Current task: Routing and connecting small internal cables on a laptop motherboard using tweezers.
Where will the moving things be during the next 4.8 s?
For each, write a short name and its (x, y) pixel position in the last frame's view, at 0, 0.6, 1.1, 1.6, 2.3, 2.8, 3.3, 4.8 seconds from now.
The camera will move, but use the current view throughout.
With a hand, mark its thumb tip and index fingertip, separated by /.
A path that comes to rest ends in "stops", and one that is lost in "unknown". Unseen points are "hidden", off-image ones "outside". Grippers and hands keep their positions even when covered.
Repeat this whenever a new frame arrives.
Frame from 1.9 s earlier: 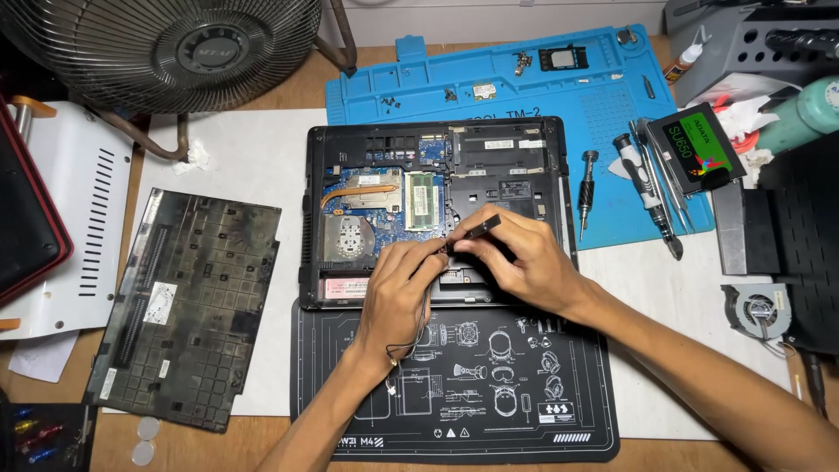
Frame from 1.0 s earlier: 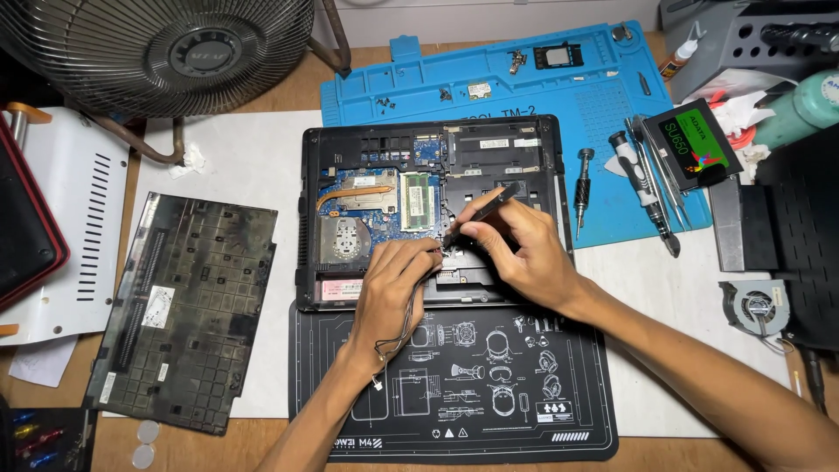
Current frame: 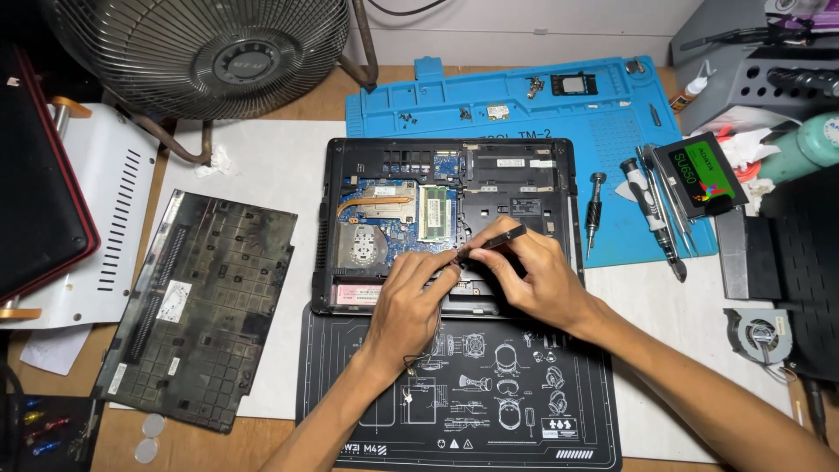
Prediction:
black tweezers: (494, 243) (493, 244) (490, 248) (486, 253) (492, 246) (491, 243) (491, 244) (493, 197)
thin black internal cables: (430, 334) (430, 333) (437, 332) (439, 334) (426, 323) (420, 312) (414, 300) (450, 234)
left hand: (446, 275)/(457, 280) (445, 276)/(459, 277) (450, 275)/(462, 276) (446, 277)/(460, 277) (448, 272)/(459, 272) (450, 274)/(457, 272) (453, 273)/(453, 273) (453, 264)/(449, 260)
right hand: (475, 249)/(469, 247) (474, 250)/(470, 251) (468, 253)/(466, 256) (468, 251)/(467, 258) (471, 252)/(469, 255) (472, 248)/(469, 250) (472, 249)/(469, 249) (471, 233)/(467, 219)

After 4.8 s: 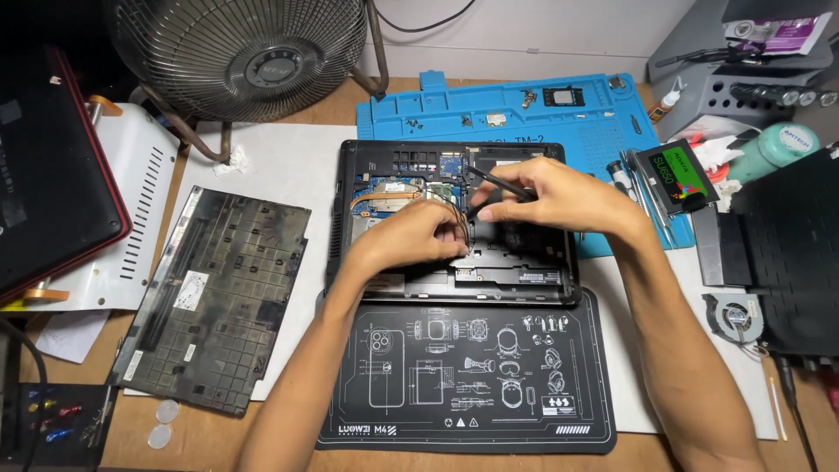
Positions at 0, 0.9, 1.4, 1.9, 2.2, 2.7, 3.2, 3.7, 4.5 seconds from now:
black tweezers: (501, 184) (480, 196) (480, 207) (475, 210) (478, 209) (488, 199) (492, 197) (483, 205) (491, 219)
thin black internal cables: (460, 220) (461, 215) (452, 219) (459, 225) (449, 218) (427, 229) (446, 245) (445, 262) (453, 255)
left hand: (461, 250)/(457, 248) (456, 249)/(457, 247) (461, 253)/(467, 248) (474, 254)/(459, 264) (460, 249)/(452, 257) (412, 214)/(414, 222) (457, 242)/(455, 250) (463, 250)/(470, 252) (469, 262)/(466, 257)
right hand: (481, 215)/(477, 205) (470, 237)/(481, 230) (467, 246)/(475, 241) (476, 241)/(473, 238) (470, 244)/(469, 236) (477, 240)/(472, 230) (467, 232)/(466, 226) (464, 245)/(467, 238) (476, 245)/(474, 236)

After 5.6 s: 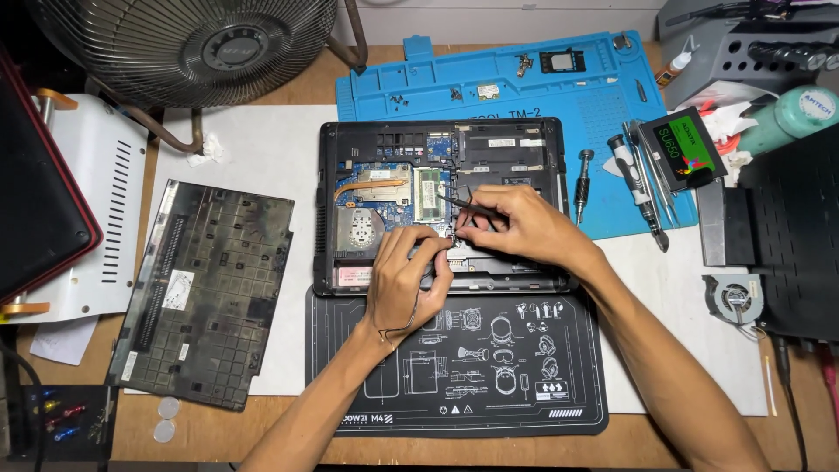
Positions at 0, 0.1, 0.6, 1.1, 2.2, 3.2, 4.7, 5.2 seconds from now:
thin black internal cables: (435, 260) (436, 260) (437, 251) (430, 252) (423, 254) (427, 245) (436, 230) (447, 225)
right hand: (467, 235)/(470, 227) (467, 235)/(468, 227) (466, 235)/(468, 230) (472, 241)/(468, 234) (467, 213)/(462, 207) (466, 222)/(468, 218) (450, 243)/(453, 237) (454, 232)/(452, 224)

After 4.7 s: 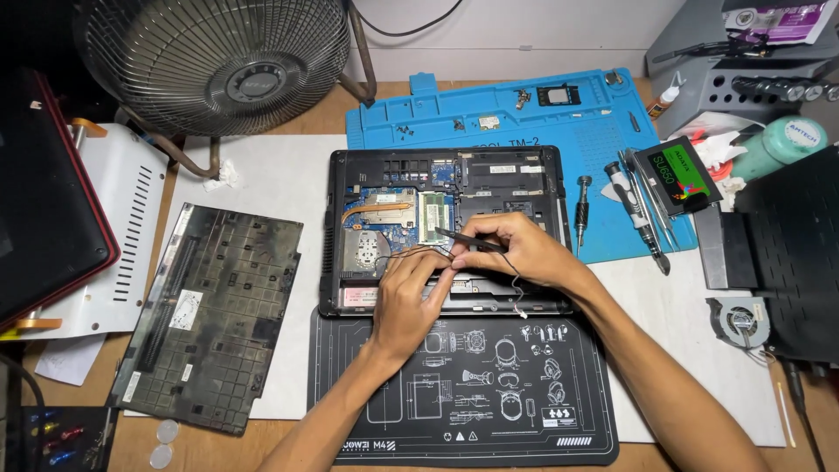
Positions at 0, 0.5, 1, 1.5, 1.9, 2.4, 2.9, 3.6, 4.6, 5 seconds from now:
thin black internal cables: (439, 252) (450, 247) (450, 252) stops
right hand: (452, 264)/(456, 257) (456, 253)/(455, 246) (459, 252)/(457, 245) (460, 253)/(459, 245) (461, 245)/(462, 241) (465, 252)/(467, 246) (465, 253)/(466, 247) (466, 250)/(467, 244) (462, 252)/(462, 252) (471, 258)/(470, 254)

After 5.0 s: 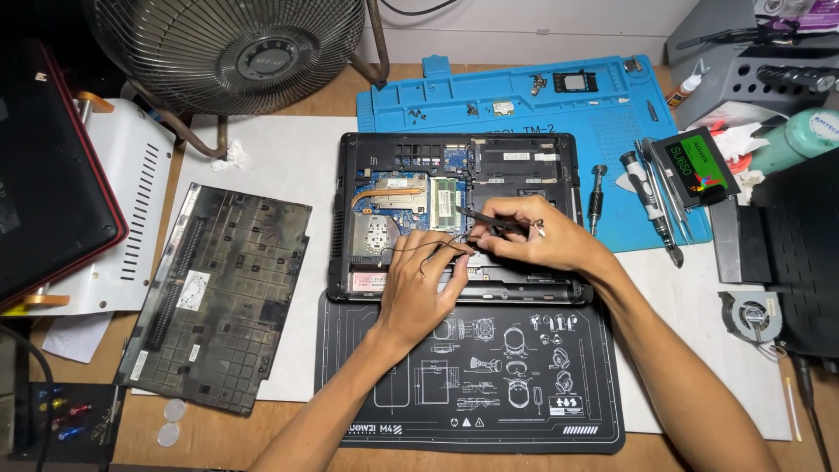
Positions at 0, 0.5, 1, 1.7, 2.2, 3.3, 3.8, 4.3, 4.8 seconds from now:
black tweezers: (492, 220) (504, 207) (494, 219) (493, 222) (491, 219) (503, 215) (503, 212) stops
thin black internal cables: (463, 244) (463, 243) (468, 240) (469, 237) (482, 229) (502, 229) (512, 225) (507, 216) (508, 212)
right hand: (484, 246)/(482, 242) (486, 223)/(482, 224) (471, 234)/(470, 234) (469, 244)/(471, 239) (475, 240)/(480, 237) (490, 235)/(496, 231) (483, 229)/(490, 230) (488, 232)/(488, 227) (485, 233)/(482, 225)

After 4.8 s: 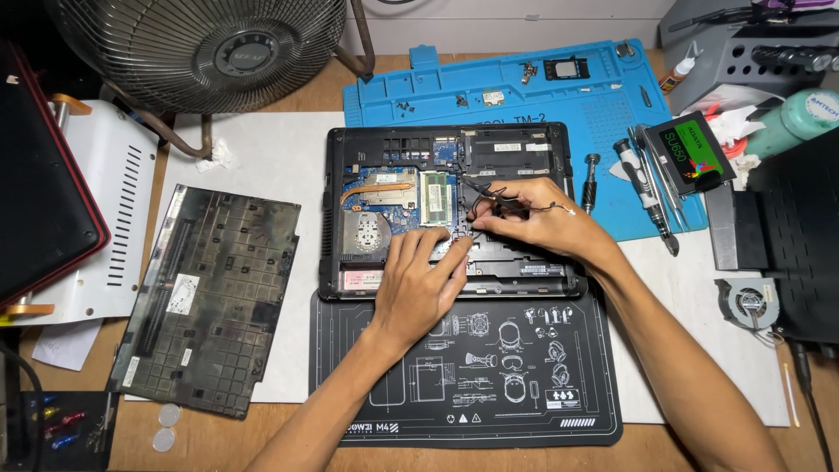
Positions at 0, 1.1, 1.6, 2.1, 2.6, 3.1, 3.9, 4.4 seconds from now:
black tweezers: (496, 199) (485, 217) (487, 206) (487, 207) (493, 207) (493, 211) (487, 213) (506, 192)
thin black internal cables: (499, 203) (493, 240) (501, 215) (500, 217) (503, 214) (501, 220) (499, 222) (473, 201)
right hand: (476, 226)/(473, 217) (468, 230)/(482, 231) (472, 224)/(480, 219) (472, 220)/(475, 215) (483, 226)/(487, 217) (482, 227)/(486, 225) (477, 227)/(485, 225) (485, 205)/(480, 199)

